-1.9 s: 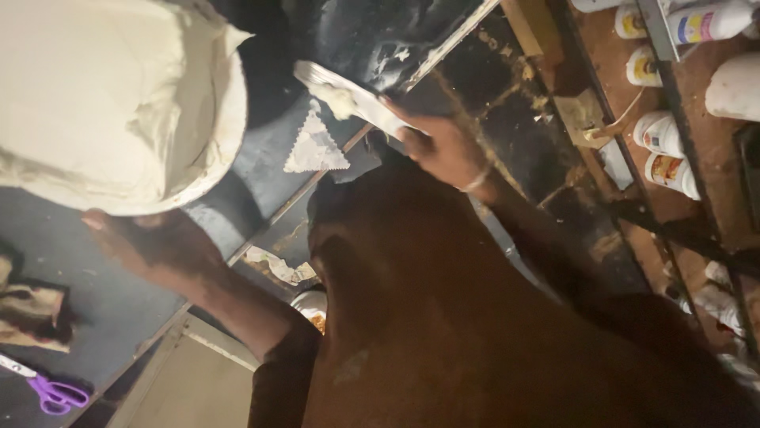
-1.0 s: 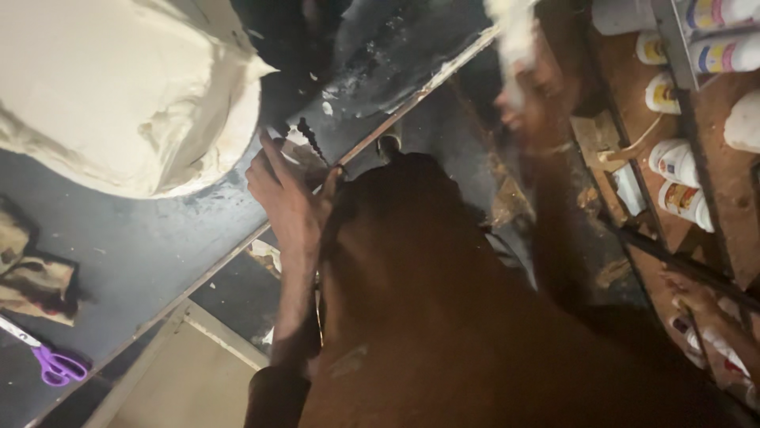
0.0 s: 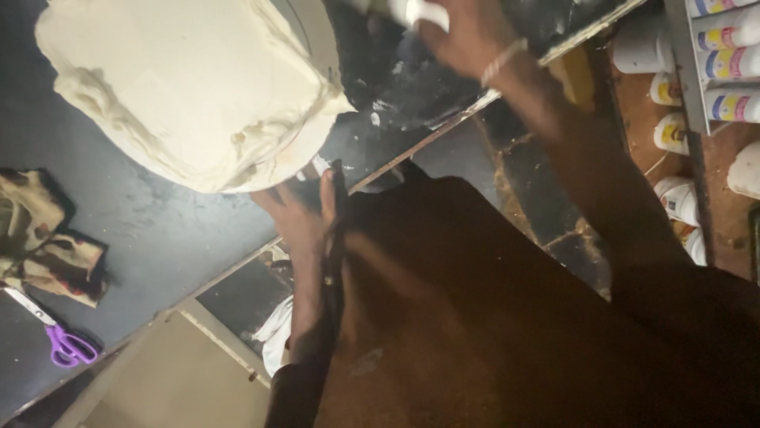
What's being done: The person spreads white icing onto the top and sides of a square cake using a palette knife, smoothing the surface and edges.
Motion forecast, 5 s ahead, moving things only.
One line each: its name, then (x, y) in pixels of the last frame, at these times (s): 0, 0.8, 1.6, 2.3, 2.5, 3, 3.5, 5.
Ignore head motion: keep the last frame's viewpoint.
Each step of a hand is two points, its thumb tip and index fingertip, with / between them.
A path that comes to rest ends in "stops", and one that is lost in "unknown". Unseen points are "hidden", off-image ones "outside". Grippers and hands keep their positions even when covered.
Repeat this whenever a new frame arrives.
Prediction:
palette knife with maroon handle: hidden (449, 54) hidden hidden hidden (584, 51) (675, 22) (728, 52)
left hand: (331, 177)/(271, 158) (298, 169)/(245, 168) (307, 155)/(248, 141) (300, 140)/(247, 137) (304, 139)/(244, 139) (306, 145)/(253, 142) (304, 150)/(251, 144) (316, 142)/(261, 147)

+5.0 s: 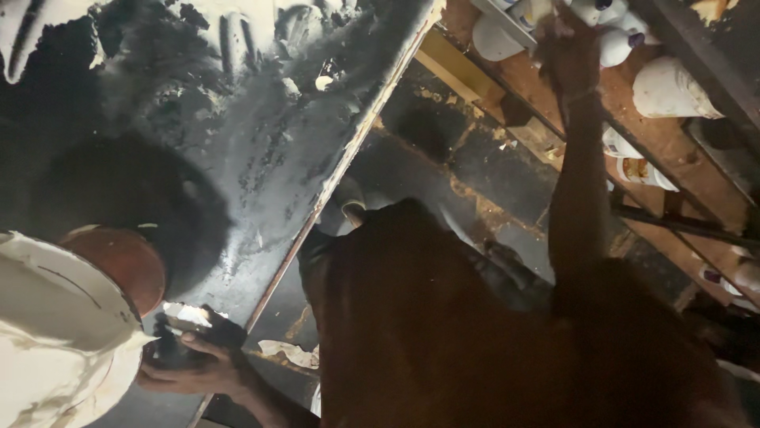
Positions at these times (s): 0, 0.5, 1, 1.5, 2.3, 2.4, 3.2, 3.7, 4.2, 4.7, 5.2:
palette knife with maroon handle: (553, 14) (545, 18) (471, 80) (473, 45) (454, 50) (460, 71) (459, 58) (489, 21) (503, 48) (468, 16) (490, 130)
left hand: (191, 316)/(141, 349) (184, 319)/(139, 344) (186, 319)/(132, 348) (177, 337)/(132, 356) (174, 332)/(126, 348) (177, 334)/(133, 348) (183, 325)/(141, 347) (180, 334)/(141, 352) (186, 332)/(146, 349) (183, 336)/(138, 356) (191, 321)/(140, 346)
right hand: (540, 42)/(542, 42) (533, 31)/(538, 10) (480, 102)/(483, 82) (493, 76)/(474, 45) (453, 62)/(464, 39) (465, 92)/(480, 65) (465, 94)/(470, 64) (474, 43)/(475, 28) (492, 79)/(487, 70) (469, 12)/(461, 24) (493, 145)/(478, 135)

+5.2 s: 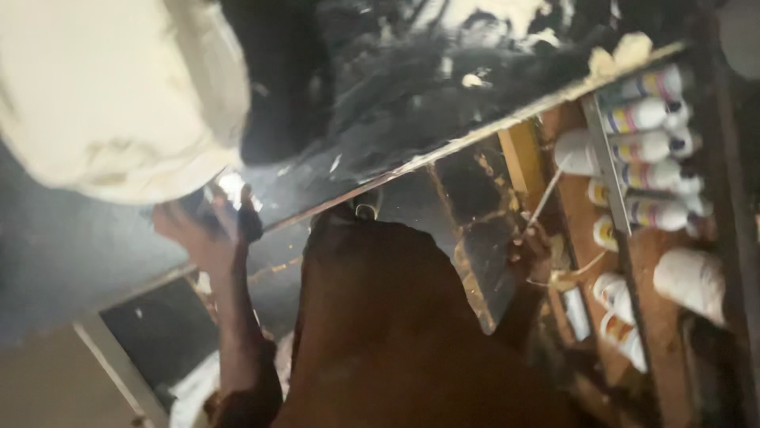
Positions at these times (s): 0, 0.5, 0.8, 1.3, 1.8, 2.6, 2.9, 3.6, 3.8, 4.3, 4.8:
white iced square cake on round turntable plate: (119, 83) (119, 83) (144, 160) (117, 144) (139, 141) (146, 116) (139, 118) (129, 131) (134, 125) (126, 127) (158, 132)
palette knife with maroon handle: (537, 212) (438, 226) (487, 216) (432, 225) (352, 238) (368, 155) (316, 125) (255, 136) (278, 139) (281, 121) (209, 100)
left hand: (223, 199)/(169, 190) (117, 236)/(124, 204) (26, 257)/(82, 204) (71, 252)/(110, 229) (125, 230)/(146, 211) (186, 226)/(194, 209) (129, 230)/(167, 214) (89, 228)/(116, 212) (92, 223)/(122, 205) (90, 220)/(120, 202) (127, 220)/(139, 202)
right hand: (533, 224)/(525, 210) (430, 252)/(436, 243) (453, 246)/(462, 242) (416, 264)/(416, 258) (359, 278)/(351, 255) (383, 197)/(371, 160) (347, 175)/(335, 139) (271, 167)/(270, 135) (295, 176)/(280, 135) (307, 168)/(289, 134) (276, 136)/(187, 112)

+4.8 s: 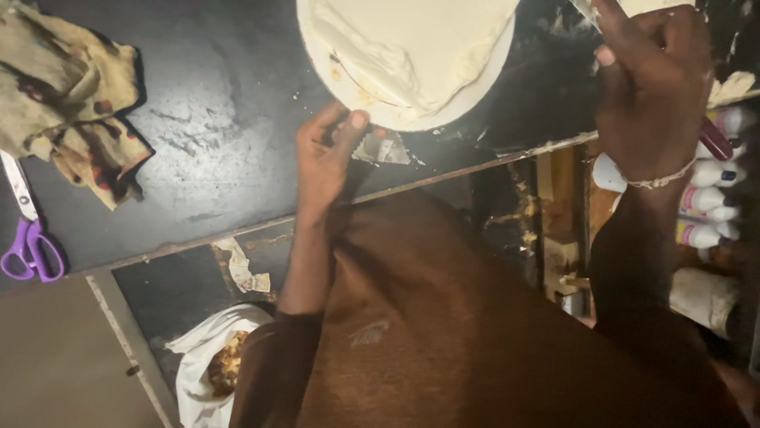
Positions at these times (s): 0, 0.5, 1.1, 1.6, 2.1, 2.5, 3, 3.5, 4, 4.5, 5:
white iced square cake on round turntable plate: (406, 38) (404, 38) (420, 33) (422, 31) (418, 24) (411, 28) (412, 25) (412, 29) (406, 14) (394, 17) (395, 23)
palette knife with maroon handle: (594, 14) outside outside outside outside outside outside outside outside (527, 9) outside
left hand: (364, 114)/(373, 101) (366, 120)/(376, 107) (358, 118)/(371, 107) (335, 104)/(343, 83) (379, 137)/(370, 95) (360, 125)/(355, 90) (360, 129)/(357, 93) (371, 131)/(364, 94) (374, 128)/(373, 101) stops
right hand: (619, 65)/(600, 15) (632, 33)/(601, 1) (604, 31)/outside (617, 24)/outside (614, 10)/outside (600, 25)/(577, 5) (610, 1)/outside (624, 18)/outside outside (578, 25)/(554, 2) outside

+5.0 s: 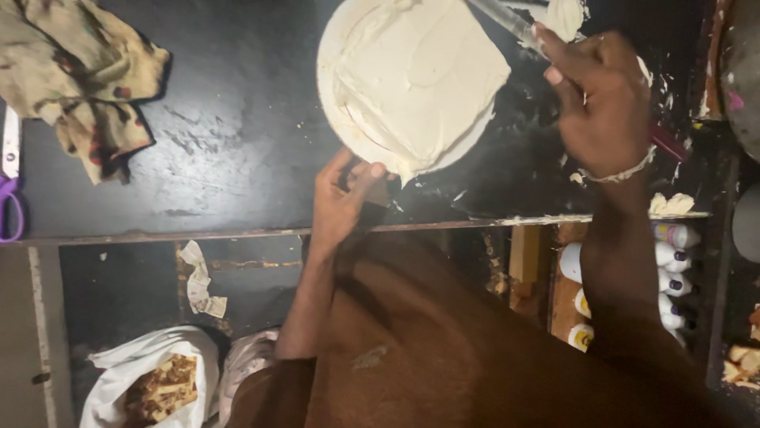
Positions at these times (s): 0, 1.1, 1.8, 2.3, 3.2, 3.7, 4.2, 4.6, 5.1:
white iced square cake on round turntable plate: (412, 81) (433, 82) (412, 77) (406, 78) (409, 75) (408, 77) (417, 73) (406, 79) (407, 71)
palette knife with maroon handle: (534, 38) (564, 113) (551, 132) (538, 129) (554, 125) (518, 115) (561, 131) (544, 130) (485, 138)
left hand: (381, 165)/(381, 142) (361, 152)/(371, 128) (359, 151)/(360, 133) (370, 161)/(373, 134) (369, 157)/(377, 148) (375, 161)/(384, 148) (398, 175)/(407, 164) (362, 158)/(368, 153) (371, 161)/(374, 159)
right hand: (553, 75)/(543, 36) (581, 149)/(574, 113) (564, 165)/(561, 124) (548, 167)/(543, 131) (555, 154)/(564, 122) (529, 150)/(525, 125) (566, 171)/(572, 144) (548, 163)/(554, 136) (516, 161)/(505, 132)

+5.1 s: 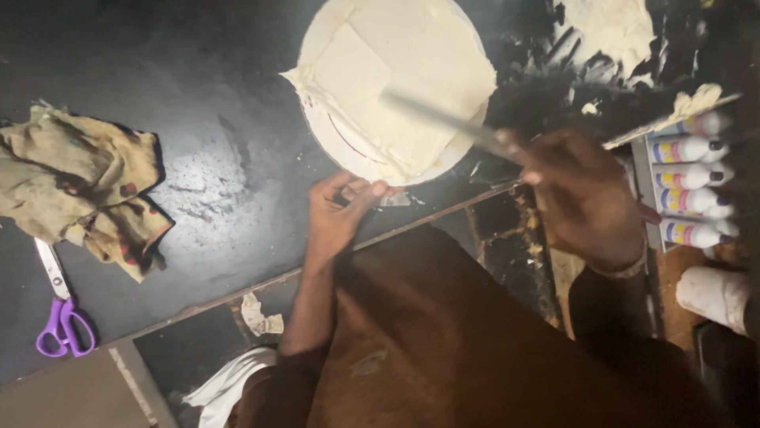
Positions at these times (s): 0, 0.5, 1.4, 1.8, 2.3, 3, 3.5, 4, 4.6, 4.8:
white iced square cake on round turntable plate: (395, 83) (401, 80) (403, 81) (405, 84) (395, 91) (400, 90) (401, 88) (403, 92) stops
palette knife with maroon handle: (499, 145) (479, 136) (552, 86) (528, 135) (484, 169) (494, 144) (549, 113) (468, 167) (479, 154) (545, 109)
left hand: (383, 186)/(385, 181) (389, 187)/(393, 178) (366, 177)/(373, 167) (366, 176)/(374, 170) (398, 194)/(404, 187) (382, 188)/(382, 170) (407, 214)/(408, 184) (389, 231)/(378, 165) (394, 248)/(382, 167) (367, 228)/(345, 149)
right hand: (537, 158)/(520, 139) (509, 153)/(485, 135) (569, 115)/(559, 87) (556, 164)/(551, 144) (527, 187)/(509, 172) (533, 166)/(509, 151) (568, 144)/(563, 117) (514, 187)/(491, 170) (519, 165)/(500, 148) (558, 139)/(543, 115)

